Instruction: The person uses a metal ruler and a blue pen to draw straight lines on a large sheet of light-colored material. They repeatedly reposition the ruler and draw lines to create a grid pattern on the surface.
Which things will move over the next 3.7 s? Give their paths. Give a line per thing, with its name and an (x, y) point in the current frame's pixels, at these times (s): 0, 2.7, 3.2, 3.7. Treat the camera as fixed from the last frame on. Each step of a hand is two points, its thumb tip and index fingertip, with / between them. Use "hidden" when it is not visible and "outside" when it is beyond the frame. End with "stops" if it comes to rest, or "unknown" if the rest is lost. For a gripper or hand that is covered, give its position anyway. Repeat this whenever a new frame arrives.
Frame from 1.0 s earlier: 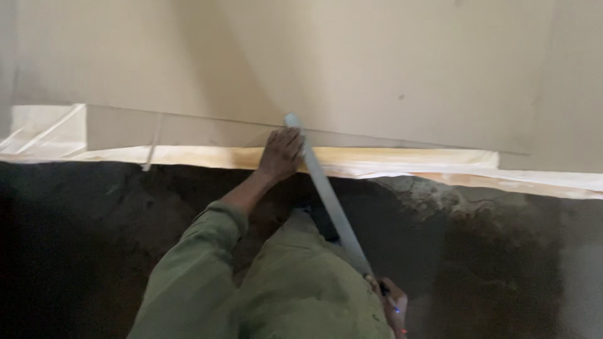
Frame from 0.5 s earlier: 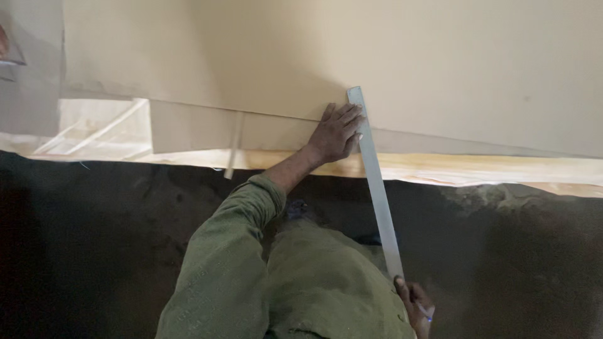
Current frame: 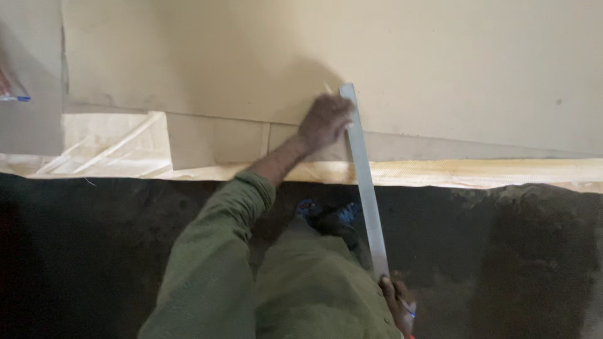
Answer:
long metal ruler: (367, 191) (336, 163) (336, 161) (343, 153)
blue ballpoint pen: (406, 306) (355, 215) stops
right hand: (385, 281)/(383, 294) (344, 185)/(337, 194) stops

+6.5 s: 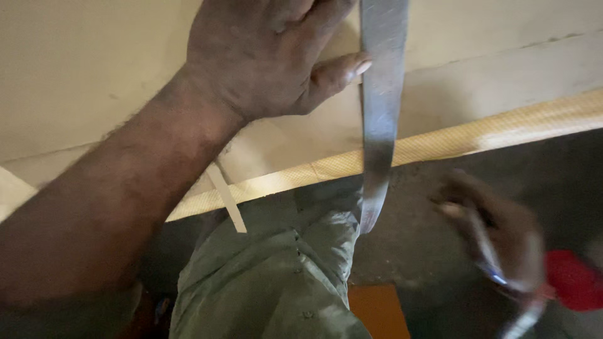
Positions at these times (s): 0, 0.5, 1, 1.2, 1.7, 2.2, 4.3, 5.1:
long metal ruler: hidden (388, 110) (385, 105) (385, 99) (386, 102) (378, 116) (350, 50) (352, 28)
blue ballpoint pen: (483, 245) outside outside outside outside outside (405, 212) (400, 215)
right hand: (443, 207)/(446, 179) outside outside outside outside (575, 92)/(602, 42) (371, 169)/(361, 172) (367, 172)/(357, 180)

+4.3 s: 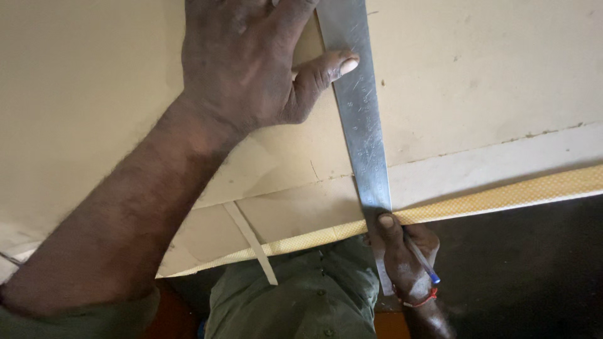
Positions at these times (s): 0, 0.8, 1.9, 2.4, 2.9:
long metal ruler: (360, 113) (356, 108) (366, 85) (367, 86) (358, 94)
blue ballpoint pen: (419, 256) (417, 256) (424, 251) (424, 245) (574, 230)
right hand: (385, 216)/(376, 217) (383, 216)/(375, 222) (398, 207)/(384, 217) (398, 202)/(380, 218) (524, 185)/(513, 188)

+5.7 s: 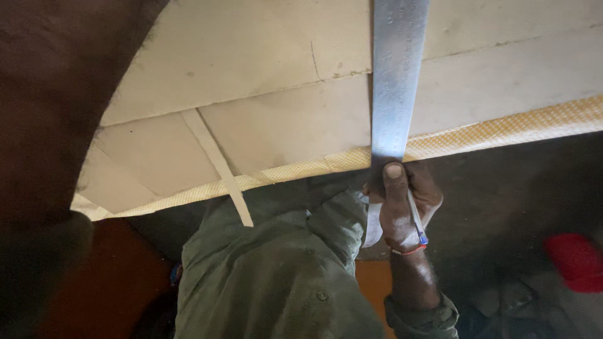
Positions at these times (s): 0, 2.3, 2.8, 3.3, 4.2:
long metal ruler: (398, 52) (377, 52) (378, 44) (385, 15) outside
blue ballpoint pen: (415, 215) (413, 208) (413, 204) (417, 200) hidden
right hand: (395, 166)/(384, 167) (389, 158)/(378, 167) stops

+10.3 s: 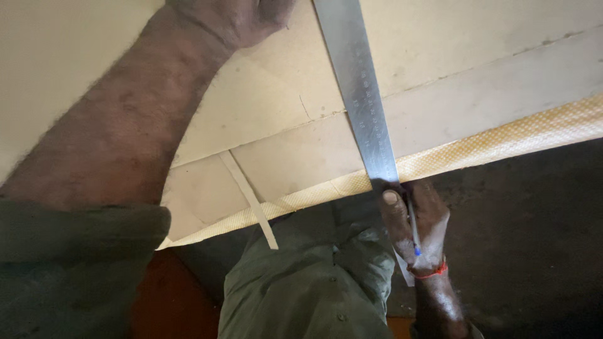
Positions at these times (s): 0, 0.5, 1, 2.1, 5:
long metal ruler: (356, 80) (359, 72) (352, 54) (384, 110) (280, 50)
blue ballpoint pen: (413, 224) (414, 222) (412, 223) (471, 240) (360, 220)
right hand: (387, 189)/(391, 180) (390, 188)/(393, 175) (389, 191)/(391, 177) (439, 223)/(458, 212) (343, 183)/(348, 181)

